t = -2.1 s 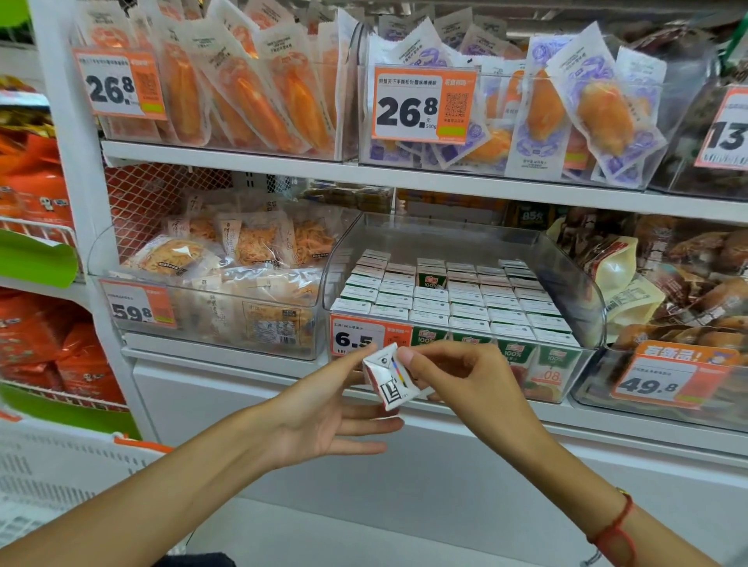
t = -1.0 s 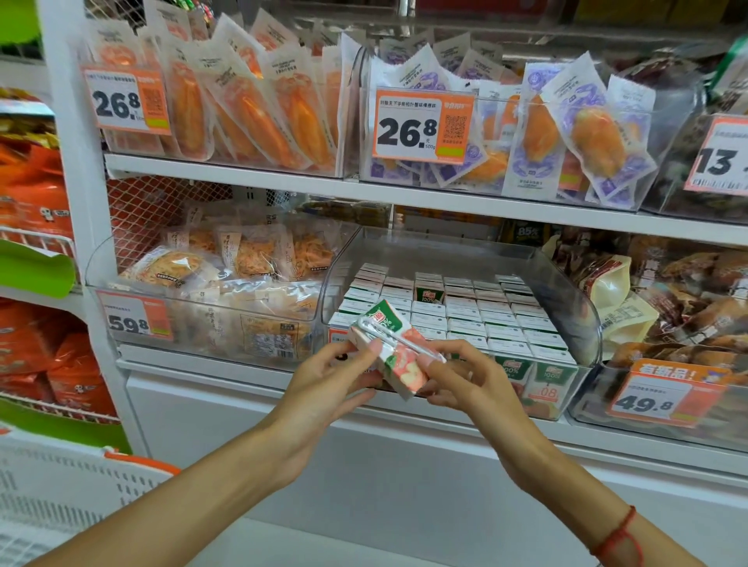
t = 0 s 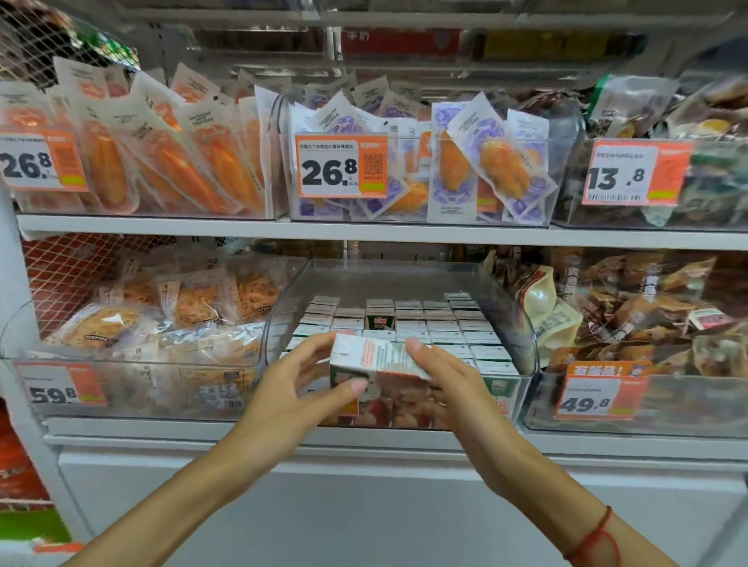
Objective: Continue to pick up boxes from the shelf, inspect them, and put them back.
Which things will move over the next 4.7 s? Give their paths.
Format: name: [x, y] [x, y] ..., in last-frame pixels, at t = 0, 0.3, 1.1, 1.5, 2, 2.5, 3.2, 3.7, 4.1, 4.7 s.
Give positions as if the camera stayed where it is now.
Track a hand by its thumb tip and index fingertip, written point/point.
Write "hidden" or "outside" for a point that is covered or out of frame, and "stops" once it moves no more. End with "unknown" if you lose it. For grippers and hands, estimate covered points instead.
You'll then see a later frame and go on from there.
green and white apple juice carton: [379, 365] [375, 301] [374, 305] [381, 319] stops
green and white apple juice carton: [380, 319] hidden hidden hidden hidden [383, 313] [377, 295] [354, 377] [338, 427] [324, 404]
left hand: [362, 390]/[352, 330] [368, 315]/[348, 288] [372, 307]/[373, 279] [380, 325]/[391, 309] [380, 318]/[391, 319] [382, 316]/[381, 308] [373, 284]/[366, 274] [327, 331]/[347, 358] [318, 370]/[327, 383] [313, 394]/[324, 386]
right hand: [405, 344]/[383, 348] [421, 317]/[418, 316] [411, 360]/[414, 346] [411, 358]/[414, 345] [410, 359]/[414, 346] [401, 366]/[419, 354] [400, 366]/[420, 357] [393, 340]/[374, 355] [336, 398]/[326, 405] [333, 409]/[334, 382]

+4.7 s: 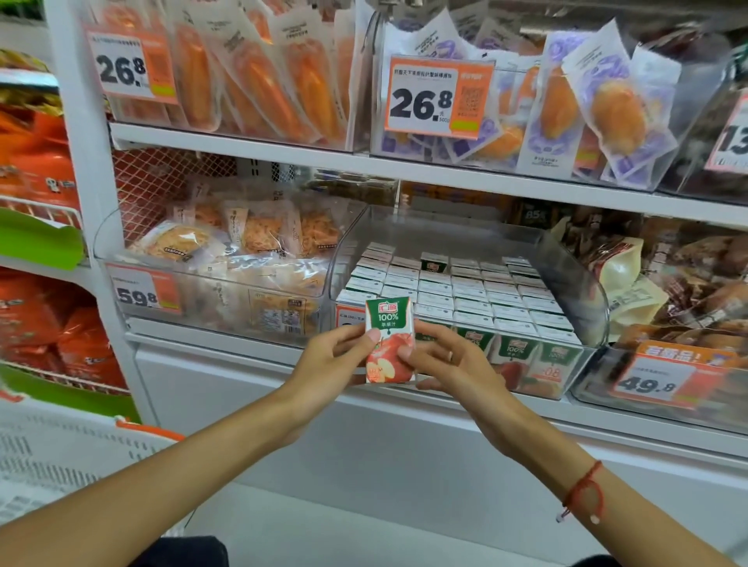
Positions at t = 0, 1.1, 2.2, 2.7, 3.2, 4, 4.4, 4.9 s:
green and white apple juice carton: [389, 340] [397, 342] [407, 344] [396, 343] [412, 343] [385, 333] [408, 355] [401, 326]
left hand: [377, 330]/[387, 325] [383, 322]/[395, 324] [391, 332]/[393, 317] [411, 333]/[402, 312] [416, 369]/[419, 307] [379, 304]/[380, 302] [392, 332]/[395, 374] [397, 317]/[377, 307]
right hand: [397, 347]/[398, 323] [408, 350]/[397, 341] [428, 337]/[404, 340] [403, 354]/[408, 335] [438, 329]/[422, 330] [406, 360]/[393, 313] [426, 329]/[408, 345] [430, 320]/[405, 346]

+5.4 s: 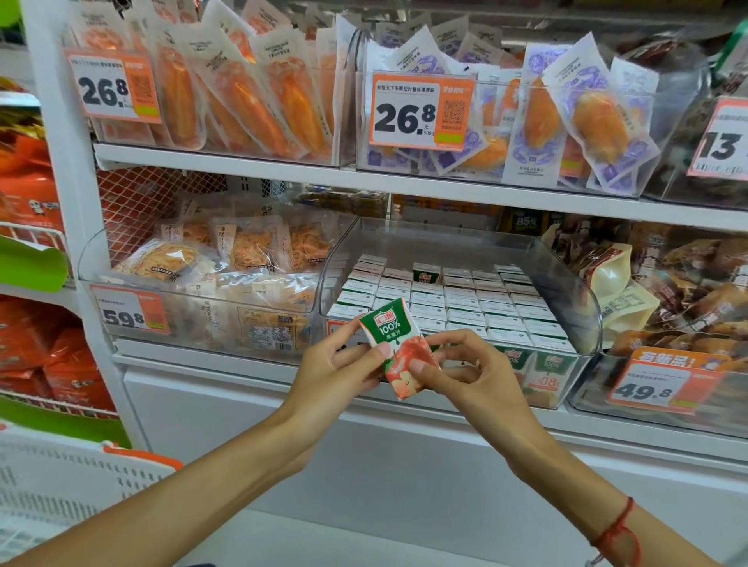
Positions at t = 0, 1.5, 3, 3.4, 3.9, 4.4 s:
green and white apple juice carton: [400, 348] [432, 291] [428, 278] stops
left hand: [390, 346]/[383, 313] [419, 303]/[426, 258] [433, 280]/[438, 275] [423, 270]/[432, 265] [425, 266]/[435, 251] [411, 246]/[398, 211]
right hand: [408, 362]/[422, 342] [443, 305]/[444, 271] [477, 318]/[471, 306] [465, 346]/[459, 313] [467, 345]/[458, 313] [458, 337]/[456, 310]

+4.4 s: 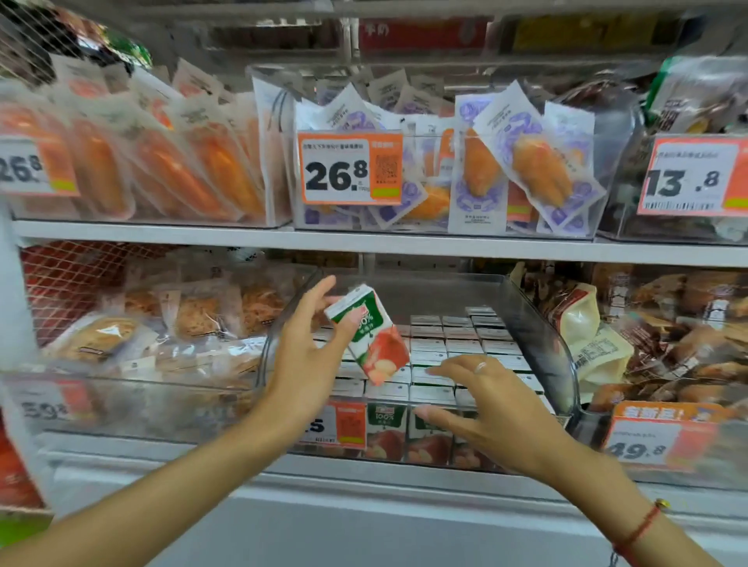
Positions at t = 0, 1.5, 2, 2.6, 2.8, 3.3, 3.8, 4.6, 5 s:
green and white apple juice carton: [368, 334] [326, 467] [335, 451] [328, 439] [331, 445] [328, 454] [327, 437] [336, 463] [301, 445]
left hand: [353, 310]/[338, 270] [330, 442]/[330, 435] [319, 423]/[329, 411] [318, 425]/[326, 412] [319, 435]/[330, 411] [324, 440]/[331, 435] [340, 487]/[328, 406] [347, 460]/[333, 392] [294, 409]/[306, 399]
right hand: [415, 410]/[418, 371] [324, 512]/[340, 455] [330, 494]/[319, 451] [348, 449]/[341, 434] [344, 458]/[323, 452] [314, 498]/[336, 454] [356, 434]/[340, 437] [361, 434]/[344, 410] [313, 487]/[303, 437]

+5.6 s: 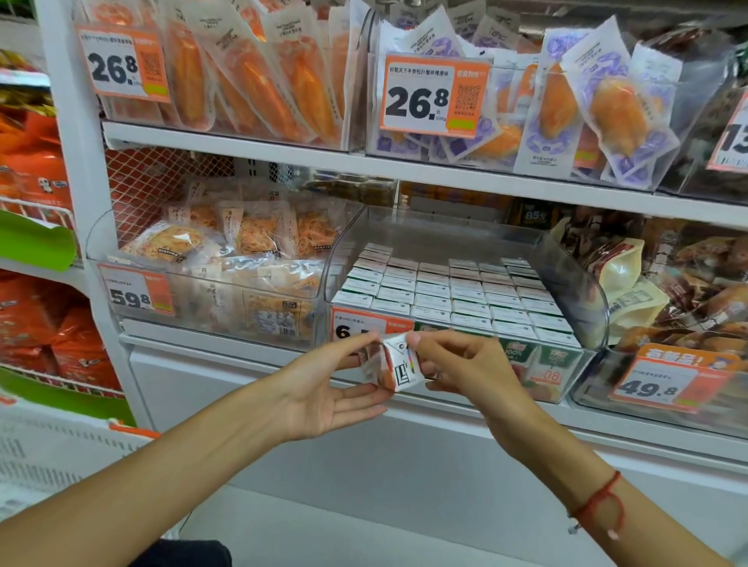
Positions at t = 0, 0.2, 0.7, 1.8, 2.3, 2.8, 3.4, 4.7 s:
green and white apple juice carton: [394, 362] [382, 344] [408, 335] [419, 236] [419, 253] [429, 263] [436, 259] [436, 259]
green and white apple juice carton: [431, 324] [431, 324] [431, 324] [431, 324] [431, 324] [431, 324] [431, 324] [494, 322]
left hand: [387, 340]/[383, 359] [383, 328]/[365, 321] [391, 321]/[378, 306] [426, 236]/[404, 219] [424, 259]/[421, 240] [428, 263]/[429, 257] [475, 316]/[476, 319] [426, 350]/[427, 319]
right hand: [408, 336]/[400, 342] [406, 344]/[400, 332] [411, 345]/[418, 331] [503, 308]/[490, 302] [492, 317]/[484, 300] [489, 319]/[482, 301] [497, 318]/[486, 312] [476, 331]/[470, 319]

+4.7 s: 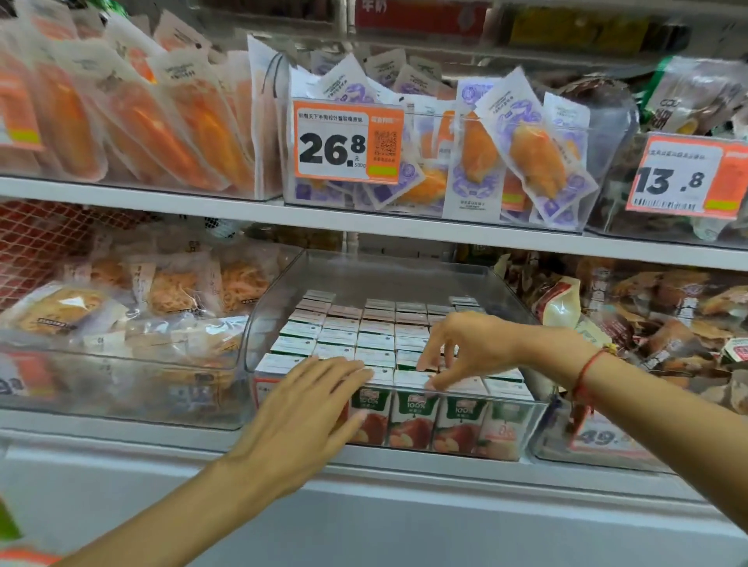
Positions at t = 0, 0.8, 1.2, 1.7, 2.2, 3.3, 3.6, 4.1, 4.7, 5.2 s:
green and white apple juice carton: [414, 415] [420, 349] [380, 400] [354, 439] [345, 424] [345, 431] [339, 428] [330, 440] [341, 444] [344, 430]
left hand: [366, 418]/[367, 379] [367, 403]/[373, 364] [346, 349]/[378, 369] [335, 413]/[347, 418] [328, 401]/[345, 409] [328, 405]/[346, 403] [322, 405]/[333, 395] [328, 410]/[344, 409] [339, 425]/[344, 404] [322, 419]/[328, 397]
right hand: [421, 388]/[416, 372] [427, 336]/[427, 319] [402, 342]/[394, 335] [373, 399]/[360, 415] [352, 457]/[350, 400] [355, 456]/[353, 411] [337, 470]/[358, 398] [332, 467]/[337, 435] [338, 467]/[358, 436] [349, 440]/[348, 432]

